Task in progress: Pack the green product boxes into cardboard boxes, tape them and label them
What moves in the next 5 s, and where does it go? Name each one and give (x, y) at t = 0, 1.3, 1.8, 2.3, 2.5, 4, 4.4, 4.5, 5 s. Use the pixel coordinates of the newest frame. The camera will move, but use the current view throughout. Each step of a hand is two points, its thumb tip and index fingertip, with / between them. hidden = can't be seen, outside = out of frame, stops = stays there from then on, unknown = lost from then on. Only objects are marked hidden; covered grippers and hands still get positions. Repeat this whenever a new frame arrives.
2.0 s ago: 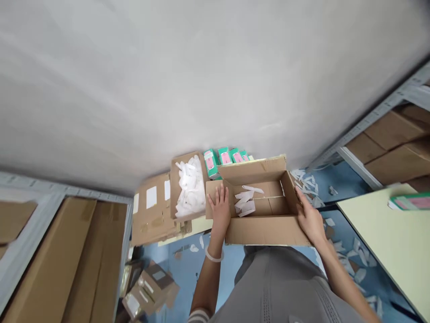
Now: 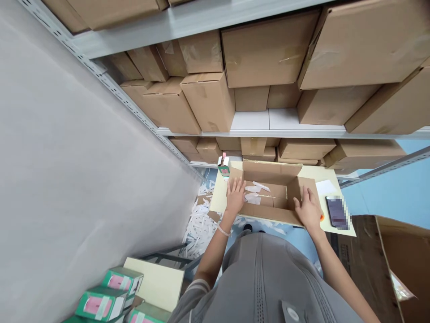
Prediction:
green product box: (224, 166) (225, 164) (223, 166) (217, 155) (221, 145) (264, 188) (261, 193) (261, 191) (265, 192)
left hand: (244, 193)/(246, 182) (220, 170)/(221, 160) (217, 168)/(220, 160) (209, 161)/(214, 151) (214, 151)/(218, 141) unknown
right hand: (296, 197)/(304, 186) (223, 169)/(218, 155) (223, 166)/(220, 160) (215, 158)/(213, 151) (219, 152)/(217, 140) (277, 196)/(279, 185) (275, 202)/(271, 192) (275, 203)/(271, 192) (268, 195)/(265, 185)

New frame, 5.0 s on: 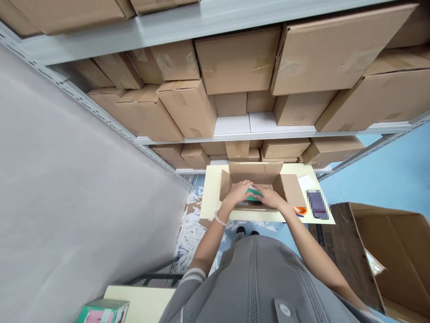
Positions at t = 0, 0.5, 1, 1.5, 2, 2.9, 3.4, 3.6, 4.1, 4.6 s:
left hand: (254, 191)/(255, 184) (232, 202)/(232, 190) (232, 208)/(233, 197) (243, 214)/(237, 194) (242, 211)/(238, 197) (232, 195)/(224, 181) (255, 169)/(251, 158) (255, 175)/(253, 165) (255, 199)/(254, 186) (255, 199)/(253, 187)
right hand: (255, 196)/(252, 187) (281, 204)/(278, 192) (299, 203)/(300, 197) (273, 210)/(275, 197) (273, 211)/(272, 203) (268, 211)/(267, 196) (269, 212)/(267, 196) (270, 212)/(267, 196) (270, 211)/(267, 195) (298, 208)/(295, 202)

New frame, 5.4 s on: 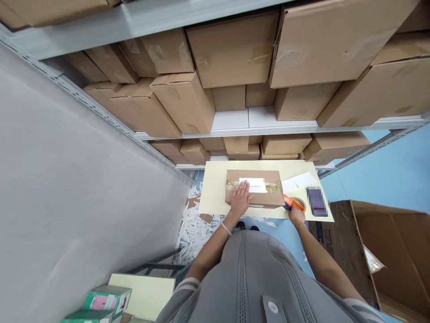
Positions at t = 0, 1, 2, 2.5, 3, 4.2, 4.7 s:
orange and blue tape dispenser: (294, 204) (261, 190) (261, 192) (261, 195) (263, 196) (271, 183) (270, 184)
left hand: (252, 196)/(250, 184) (243, 186)/(248, 183) (245, 186)/(248, 189) (249, 186)/(249, 193) (251, 187)/(249, 192) (215, 181)/(216, 186) (223, 184)/(223, 190)
right hand: (284, 209)/(285, 207) (266, 197)/(264, 192) (267, 199)/(264, 194) (268, 202)/(269, 200) (270, 204)/(271, 202) (271, 179)/(281, 184) (268, 180)/(277, 185)

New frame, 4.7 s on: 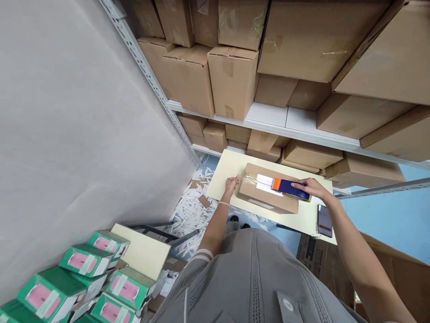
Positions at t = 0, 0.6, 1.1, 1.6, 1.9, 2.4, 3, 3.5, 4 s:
orange and blue tape dispenser: (291, 188) (289, 188) (289, 188) (288, 188) (289, 189) (309, 196) (334, 204) (311, 199) (309, 199)
left hand: (240, 175)/(238, 181) (239, 175)/(237, 178) (248, 174)/(246, 171) (269, 193)/(271, 179) stops

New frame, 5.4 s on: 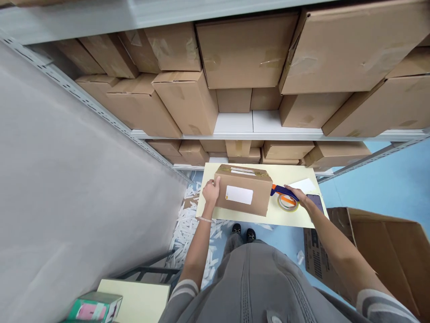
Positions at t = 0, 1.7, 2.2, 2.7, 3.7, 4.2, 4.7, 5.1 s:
brown cardboard shipping box: (243, 189) (243, 177) (246, 177) (245, 177) (246, 177) (249, 177) stops
orange and blue tape dispenser: (286, 196) (282, 192) (285, 212) (268, 206) (269, 200) (269, 205) (262, 219) (268, 215)
left hand: (218, 179)/(215, 183) (271, 194)/(274, 189) (277, 181)/(277, 177) (278, 181)/(278, 175) (246, 209)/(256, 195) unknown
right hand: (284, 185)/(285, 193) (285, 196)/(285, 189) (288, 215)/(286, 211) (270, 210)/(270, 203) (270, 203)/(271, 199) (270, 209)/(270, 206) (268, 221)/(265, 219) (271, 224)/(271, 209)

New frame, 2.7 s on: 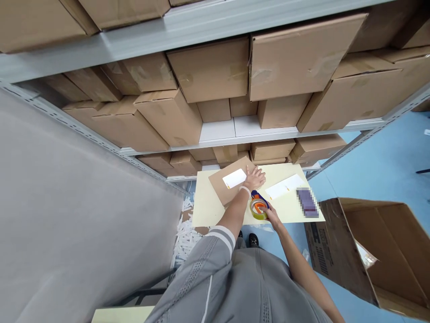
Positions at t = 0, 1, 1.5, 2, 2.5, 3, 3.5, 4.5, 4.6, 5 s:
orange and blue tape dispenser: (259, 205) (260, 199) (259, 204) (254, 218) (260, 214) (265, 200) (265, 207) (266, 222) (273, 217) (278, 208)
left hand: (266, 179)/(266, 174) (238, 211)/(246, 196) unknown
right hand: (261, 208)/(261, 202) (260, 202)/(261, 198) (260, 208)/(261, 204) (259, 219)/(257, 218) (263, 222)/(263, 207) (269, 202)/(261, 193) unknown

